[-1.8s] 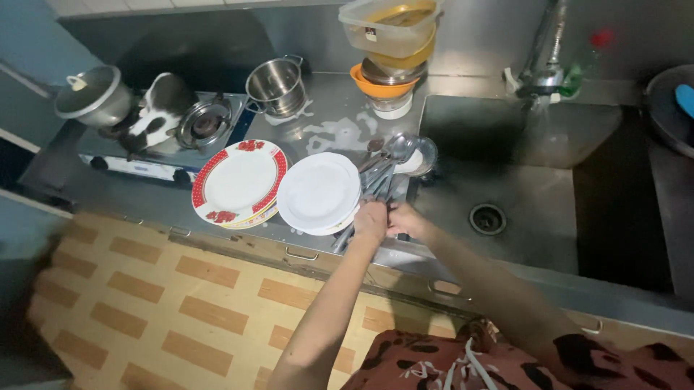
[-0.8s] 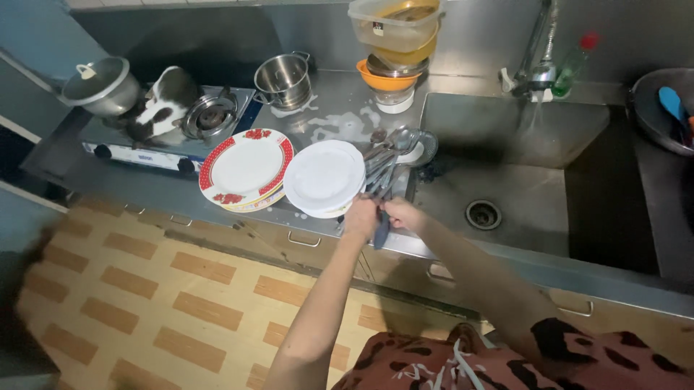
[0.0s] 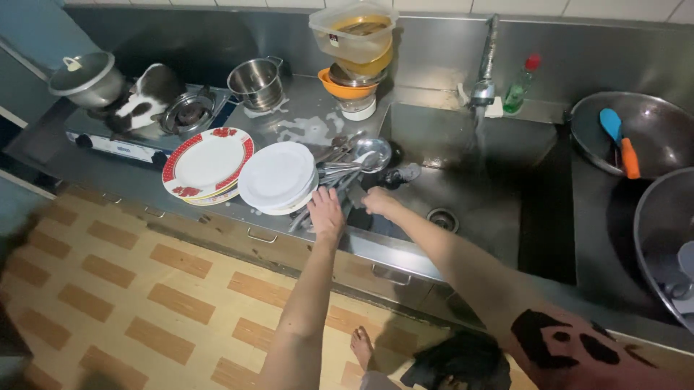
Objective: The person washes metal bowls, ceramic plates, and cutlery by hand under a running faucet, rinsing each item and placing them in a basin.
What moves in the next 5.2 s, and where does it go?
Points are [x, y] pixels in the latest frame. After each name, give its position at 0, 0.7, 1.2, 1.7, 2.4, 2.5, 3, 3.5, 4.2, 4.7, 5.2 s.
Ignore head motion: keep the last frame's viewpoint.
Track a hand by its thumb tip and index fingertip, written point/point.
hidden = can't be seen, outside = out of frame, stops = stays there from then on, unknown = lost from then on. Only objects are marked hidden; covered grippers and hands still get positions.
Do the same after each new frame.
kitchen knife with dark handle: [369, 206] [401, 192] [416, 203] [471, 196] [472, 166] [472, 166] [467, 175] [478, 170] [465, 174] [440, 154] [468, 171]
left hand: [335, 203]/[331, 193] [338, 189]/[336, 167] [347, 191]/[341, 170] [437, 188]/[429, 175] [481, 153]/[482, 152] [485, 156]/[483, 159] [473, 139]/[472, 138] [474, 128]/[482, 131] [476, 136]/[476, 131] [398, 145]/[402, 144] [466, 171]/[474, 175]
right hand: [364, 200]/[366, 203] [393, 187]/[395, 190] [413, 200]/[411, 197] [472, 189]/[466, 195] [463, 166]/[460, 165] [466, 160]/[460, 159] [470, 149]/[466, 146] [481, 126]/[467, 152] [483, 142]/[477, 153] [456, 154]/[462, 154] [472, 163]/[466, 170]

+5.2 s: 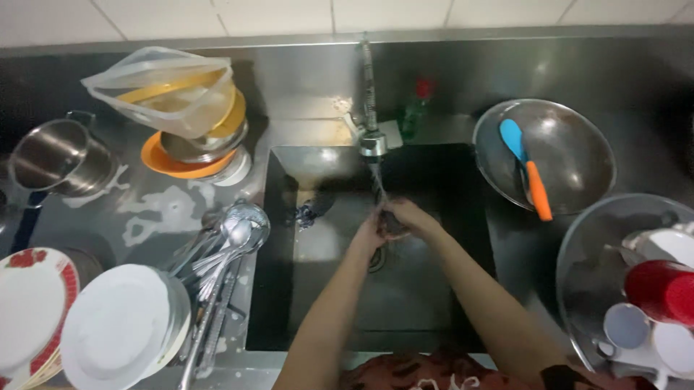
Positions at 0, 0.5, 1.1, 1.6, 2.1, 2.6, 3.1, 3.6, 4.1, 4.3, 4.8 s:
kitchen knife with dark handle: [382, 208] [396, 226] [397, 232] [385, 217] [388, 206] [387, 219] [401, 211] [415, 223] [416, 206] [416, 219] [471, 179]
left hand: [380, 203]/[390, 205] [386, 191]/[384, 191] [389, 173]/[382, 167] [356, 179]/[364, 178] [387, 196]/[388, 195] [385, 206]/[389, 212] [389, 203]/[397, 205] [370, 187]/[365, 209] [410, 196]/[410, 207] [392, 196]/[394, 204] [474, 201]/[469, 191]
right hand: [383, 207]/[380, 213] [382, 208]/[383, 202] [395, 212]/[389, 221] [383, 205]/[378, 208] [382, 225]/[390, 200] [394, 211]/[386, 219] [408, 205]/[400, 213] [431, 225]/[420, 223] [446, 214]/[434, 219] [459, 234]/[440, 230] [504, 207]/[503, 196]

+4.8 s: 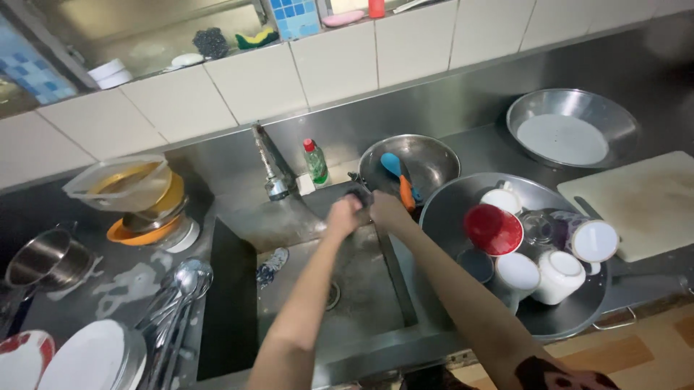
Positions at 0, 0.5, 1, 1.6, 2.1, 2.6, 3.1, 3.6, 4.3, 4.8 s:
kitchen knife with dark handle: [361, 198] [367, 188] [380, 186] [391, 190] stops
long-handled metal skimmer: [184, 316] [184, 316] [184, 316] [184, 316] [184, 316] [206, 298] [211, 289] [240, 265] [324, 241] [312, 239]
left hand: [362, 212]/[357, 206] [383, 216]/[370, 196] [383, 225]/[373, 206] [251, 300]/[249, 290] [198, 327]/[195, 312] [202, 330]/[188, 303] [207, 329]/[175, 308] [225, 334]/[187, 314] [299, 230]/[289, 235] [315, 209]/[313, 208]
right hand: [373, 207]/[374, 201] [376, 201]/[375, 188] [369, 209]/[377, 195] [270, 290]/[262, 285] [204, 316]/[204, 308] [206, 304]/[208, 305] [218, 290]/[226, 290] [242, 263]/[245, 265] [315, 241]/[319, 247] [335, 213]/[326, 215]

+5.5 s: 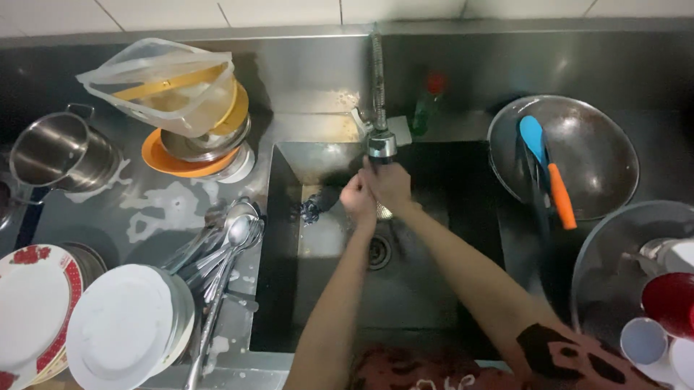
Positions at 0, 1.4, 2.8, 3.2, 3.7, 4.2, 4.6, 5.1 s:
long-handled metal skimmer: [386, 213] [364, 225] [404, 219] [400, 213] [400, 205] [399, 216] [399, 223] [380, 215]
left hand: [363, 170]/[371, 180] [374, 201]/[371, 207] [403, 173]/[397, 175] [401, 172]/[392, 172] [399, 183]/[405, 168] [392, 172]/[393, 169] [428, 205]/[422, 200] [378, 182]/[373, 194]
right hand: [362, 166]/[370, 173] [382, 176]/[377, 177] [410, 167]/[406, 184] [414, 172]/[403, 190] [405, 169]/[391, 182] [416, 197]/[393, 199] [404, 204]/[385, 209] [402, 180]/[389, 185]

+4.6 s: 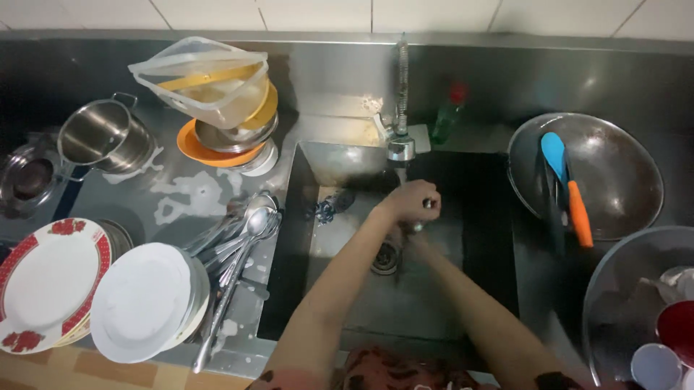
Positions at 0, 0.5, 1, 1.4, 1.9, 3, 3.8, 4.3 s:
long-handled metal skimmer: [408, 230] [389, 220] [387, 203] [385, 207] [419, 248] [417, 218] [429, 231] [517, 244]
left hand: [438, 214]/[432, 209] [390, 189]/[385, 199] [357, 170]/[364, 176] [337, 192]/[360, 184] [402, 196]/[395, 198] [397, 192]/[399, 187] [379, 205]/[386, 206] [444, 207]/[456, 198]
right hand: [415, 212]/[396, 215] [414, 188]/[402, 193] [392, 198]/[391, 200] [394, 215]/[394, 211] [415, 229]/[416, 243] [412, 211]/[404, 210] [448, 248]/[450, 250] [541, 275]/[531, 258]

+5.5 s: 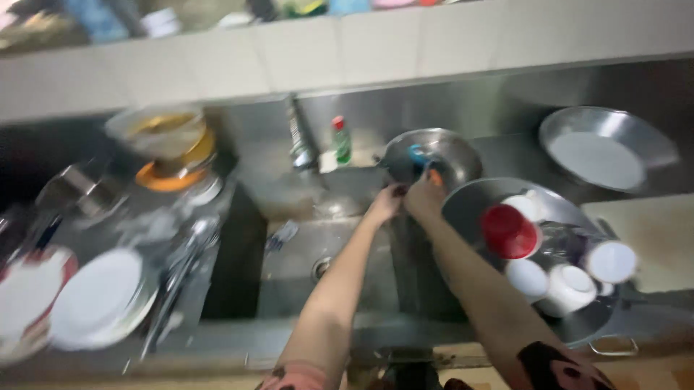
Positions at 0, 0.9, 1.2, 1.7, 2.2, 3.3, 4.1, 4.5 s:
long metal serving spoon: [176, 284] [176, 284] [176, 284] [183, 253] [171, 254] [279, 229] [314, 203] [320, 197]
left hand: [400, 199]/[404, 190] [210, 291]/[208, 277] [198, 293]/[190, 276] [200, 273]/[198, 260] [203, 271]/[195, 255] [246, 238]/[240, 229] [327, 188]/[321, 181] [332, 188]/[326, 196]
right hand: [411, 192]/[423, 177] [263, 264]/[252, 259] [219, 265]/[220, 260] [202, 259]/[212, 258] [197, 256]/[211, 259] [280, 210]/[284, 220] [321, 209]/[322, 202] [337, 199]/[332, 199]

